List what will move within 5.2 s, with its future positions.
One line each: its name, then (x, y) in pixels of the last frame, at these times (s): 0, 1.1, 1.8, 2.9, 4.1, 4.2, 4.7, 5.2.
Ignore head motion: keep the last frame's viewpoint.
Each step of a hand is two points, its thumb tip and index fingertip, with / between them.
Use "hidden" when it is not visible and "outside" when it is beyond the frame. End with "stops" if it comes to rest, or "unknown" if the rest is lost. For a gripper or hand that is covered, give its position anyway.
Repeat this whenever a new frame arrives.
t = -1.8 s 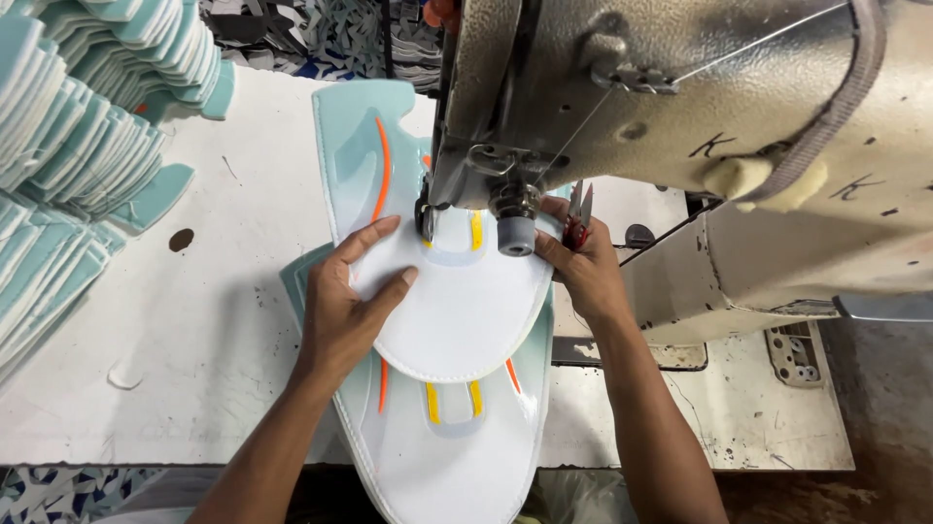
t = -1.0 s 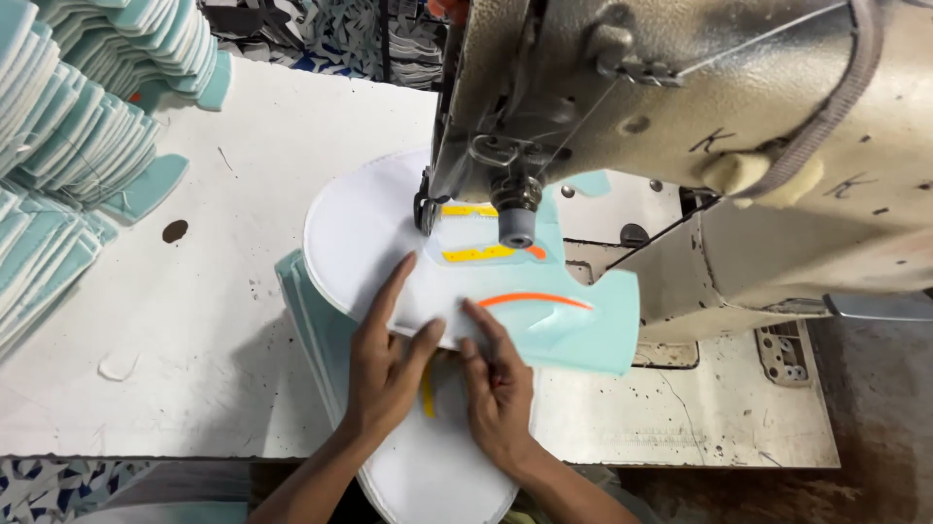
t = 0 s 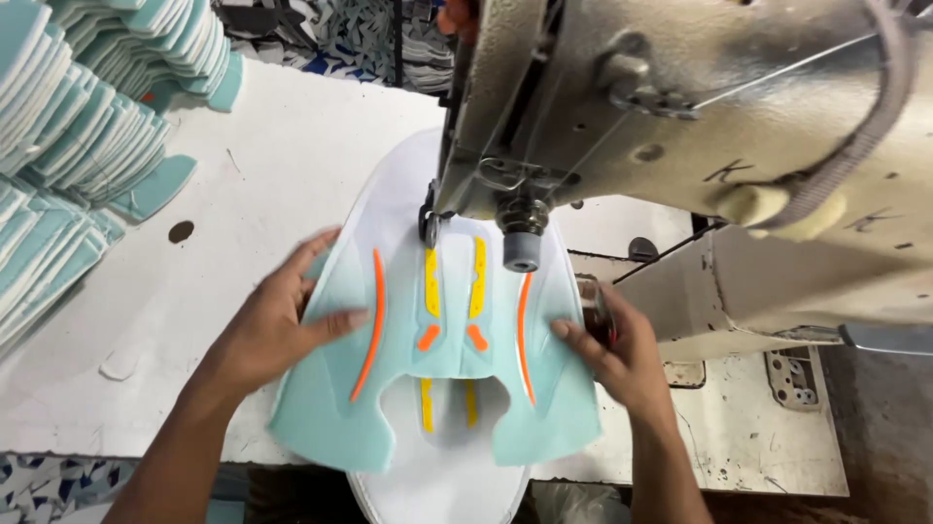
mint and white shoe upper: (455, 277) (453, 220) (453, 220) (453, 220) (408, 159) (406, 153) outside (387, 52)
mint and white shoe upper: (449, 405) (449, 405) (457, 423) (444, 346) (440, 253) stops
red-handled thread snips: (605, 317) (626, 332) (575, 416) (590, 344) (586, 257) (603, 243) (613, 232) (625, 220)
left hand: (362, 299)/(333, 218) (267, 339)/(231, 307) (392, 451)/(330, 398) (373, 312)/(365, 273) (317, 184)/(324, 187) (327, 164)/(331, 155) (365, 66)/(356, 45) (254, 99)/(198, 75)
right hand: (553, 323)/(559, 295) (595, 314)/(589, 301) (534, 415)/(565, 380) (533, 328)/(540, 312) (566, 258)/(578, 240) (594, 255)/(594, 238) (505, 170)/(512, 178) (562, 209)/(586, 179)

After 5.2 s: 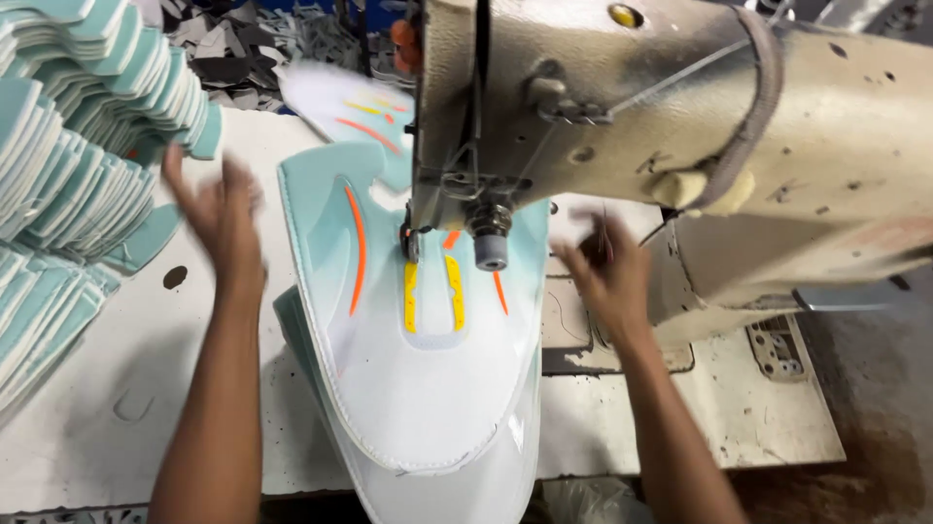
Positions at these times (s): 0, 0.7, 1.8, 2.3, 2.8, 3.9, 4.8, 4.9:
mint and white shoe upper: (433, 294) (441, 287) (446, 261) (464, 280) (482, 274) (449, 275) (448, 237) (448, 237)
mint and white shoe upper: (452, 492) (452, 492) (452, 492) (452, 492) (452, 492) (452, 492) (453, 420) (456, 422)
red-handled thread snips: (604, 247) (565, 273) (550, 333) (490, 428) (564, 208) (580, 309) (563, 399) (579, 407)
left hand: (244, 162)/(189, 143) (404, 351)/(382, 297) (395, 262)/(396, 206) (442, 348)/(396, 295) (434, 312)/(411, 261) (372, 285)/(351, 228) (400, 429)/(330, 383) (404, 431)/(342, 393)
right hand: (544, 242)/(564, 212) (514, 287)/(514, 257) (504, 331)/(511, 299) (462, 413)/(458, 370) (548, 204)/(554, 188) (536, 310)/(536, 288) (533, 405)/(557, 374) (535, 404)/(561, 383)

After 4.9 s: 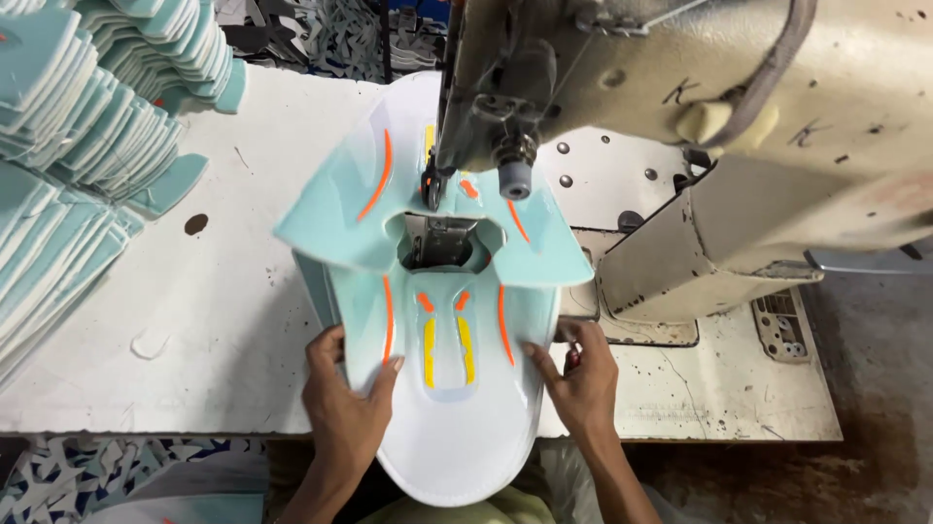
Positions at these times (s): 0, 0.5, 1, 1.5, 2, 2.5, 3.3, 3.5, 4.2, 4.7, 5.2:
mint and white shoe upper: (449, 148) (449, 148) (449, 148) (449, 148) (449, 148) (401, 43) hidden hidden hidden hidden hidden
mint and white shoe upper: (448, 351) (474, 304) (438, 273) (451, 224) (448, 211) (448, 211) (448, 211) (454, 239) (457, 196) (458, 169) (472, 187)
red-handled thread snips: (571, 354) (575, 322) (579, 284) (588, 234) (577, 240) (588, 247) (607, 258) (583, 276) (577, 219) (572, 217) (494, 336)
left hand: (397, 368)/(337, 326) (389, 280)/(360, 235) (383, 249)/(375, 215) (393, 216)/(382, 184) (345, 196)/(303, 154) (334, 105)/(346, 89) (331, 241)/(296, 183) (415, 305)/(399, 244) (421, 257)/(401, 201) (414, 228)/(402, 174) (380, 249)/(309, 178)
right hand: (528, 349)/(555, 331) (586, 318)/(608, 304) (535, 271)/(535, 260) (542, 225)/(540, 219) (563, 232)/(565, 219) (513, 158)/(525, 164) (565, 267)/(574, 229) (537, 289)/(536, 249) (527, 227)/(528, 204) (526, 225)/(526, 196) (468, 312)/(480, 264)

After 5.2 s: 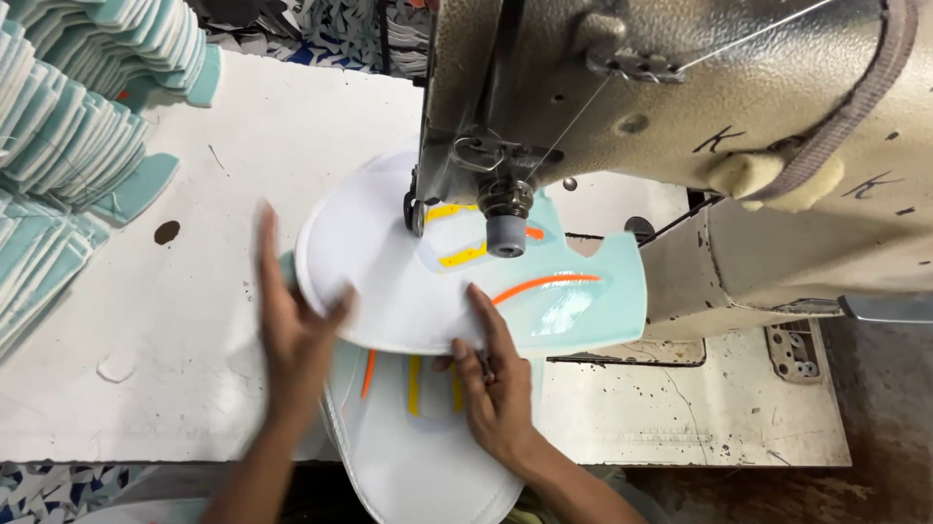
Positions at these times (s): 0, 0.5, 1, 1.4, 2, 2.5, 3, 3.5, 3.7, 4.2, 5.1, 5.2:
mint and white shoe upper: (455, 236) (469, 247) (463, 245) (438, 266) (449, 222) (424, 211) (424, 211) (424, 211) (424, 211) (424, 211) (396, 145) (404, 126)
mint and white shoe upper: (434, 387) (434, 387) (434, 387) (434, 387) (434, 387) (434, 387) (459, 406) (443, 371) (439, 360) (439, 307) (436, 250) (436, 250)
red-handled thread snips: (487, 371) (533, 283) (575, 201) (593, 324) (589, 277) (609, 329) (589, 371) (592, 375) (587, 366) (586, 322) (575, 221) (550, 201)
left hand: (361, 284)/(281, 207) (418, 295)/(392, 239) (379, 251)/(388, 192) (363, 313)/(334, 237) (362, 240)/(339, 172) (256, 321)/(252, 295) (393, 419)/(342, 383) (378, 323)/(367, 288) (377, 316)/(366, 280) (378, 270)/(368, 234) (310, 154)/(316, 137) (312, 128)/(321, 107)
right hand: (459, 346)/(473, 291) (568, 269)/(561, 254) (542, 228)/(554, 208) (549, 325)/(549, 309) (544, 273)/(543, 252) (580, 318)/(582, 300) (540, 387)/(562, 372) (539, 348)/(598, 300) (530, 349)/(565, 300) (526, 312)/(562, 269) (573, 239)/(579, 209) (543, 211)/(558, 183)

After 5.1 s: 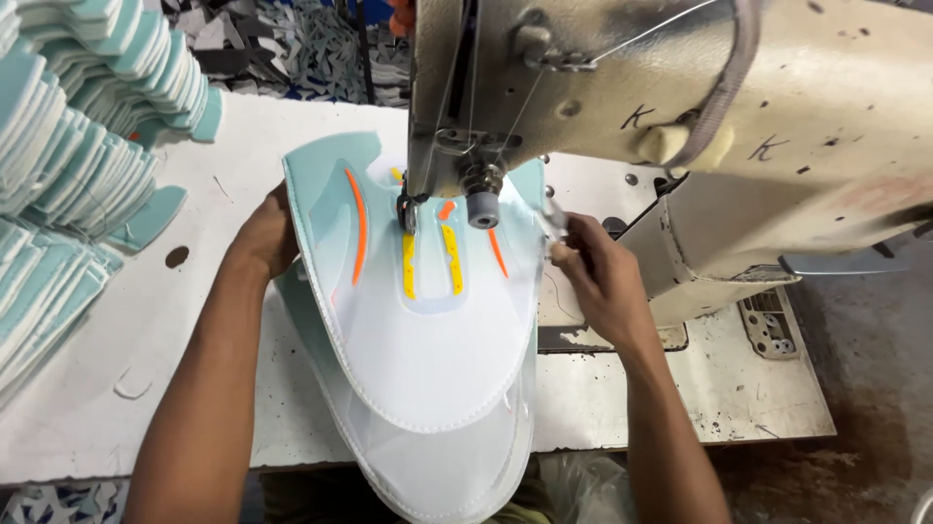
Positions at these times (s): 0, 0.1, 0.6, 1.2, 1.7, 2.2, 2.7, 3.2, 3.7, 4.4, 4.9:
mint and white shoe upper: (394, 172) (400, 155) (364, 43) hidden hidden hidden hidden hidden hidden hidden hidden
mint and white shoe upper: (430, 262) (430, 262) (430, 262) (445, 301) (444, 274) (443, 242) (444, 245) (456, 255) (457, 270) (424, 268) (433, 247)
red-handled thread snips: (554, 229) (530, 213) (549, 253) (572, 302) (562, 269) (558, 240) (520, 334) (521, 422) (560, 217) (574, 324) (578, 273)
left hand: (316, 187)/(321, 172) (318, 164)/(325, 146) (329, 119)/(327, 85) (410, 365)/(387, 304) (413, 329)/(391, 277) (409, 287)/(391, 234) (383, 253)/(347, 185) (409, 311)/(388, 265) (382, 284)/(385, 236) (357, 310)/(340, 256) (360, 273)/(341, 223)
right hand: (553, 245)/(558, 219) (525, 222)/(537, 197) (453, 194)/(458, 179) (530, 318)/(529, 277) (516, 279)/(519, 248) (519, 252)/(521, 222) (485, 333)/(480, 305) (494, 397)/(473, 383) (532, 240)/(544, 228) (530, 322)/(531, 308) (537, 276)/(535, 271)

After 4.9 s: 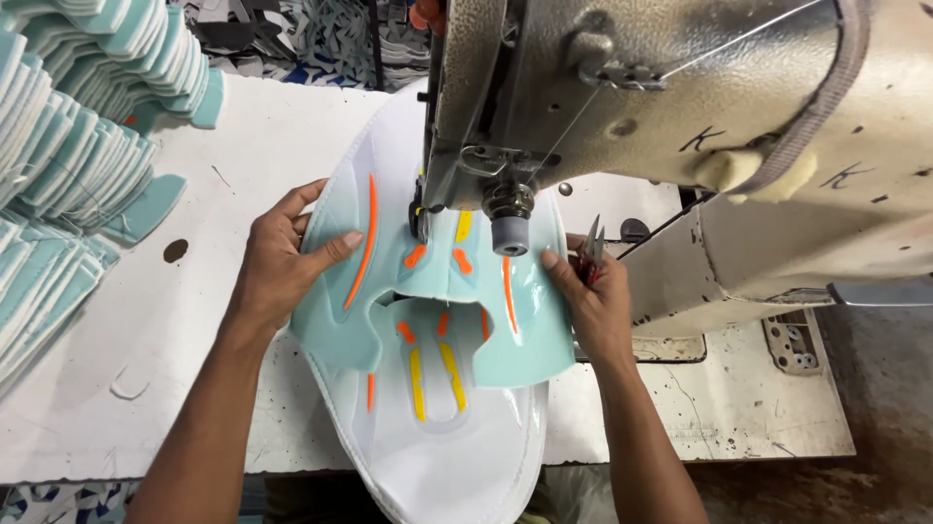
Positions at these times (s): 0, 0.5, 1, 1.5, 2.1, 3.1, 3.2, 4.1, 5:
mint and white shoe upper: (443, 218) (402, 183) (402, 183) (402, 183) (402, 183) (393, 130) (395, 81) hidden hidden
mint and white shoe upper: (434, 381) (429, 380) (475, 498) (441, 346) (431, 300) (435, 250) (435, 250) (435, 250) (448, 224)
red-handled thread snips: (590, 256) (555, 376) (624, 448) (585, 349) (577, 318) (583, 228) (536, 190) (598, 279) (580, 227)
left hand: (358, 244)/(339, 189) (381, 415)/(318, 369) outside/(349, 484) (381, 321)/(365, 274) (379, 281)/(359, 231) (334, 136)/(350, 126) (339, 115)/(356, 95) (345, 316)/(309, 246) (414, 285)/(391, 230)
right hand: (547, 257)/(544, 252) (515, 381)/(540, 346) (562, 445)/(571, 397) (539, 330)/(541, 320) (534, 306)/(529, 294) (579, 250)/(581, 224) (536, 205)/(549, 180) (563, 283)/(570, 238) (533, 237)/(533, 208)

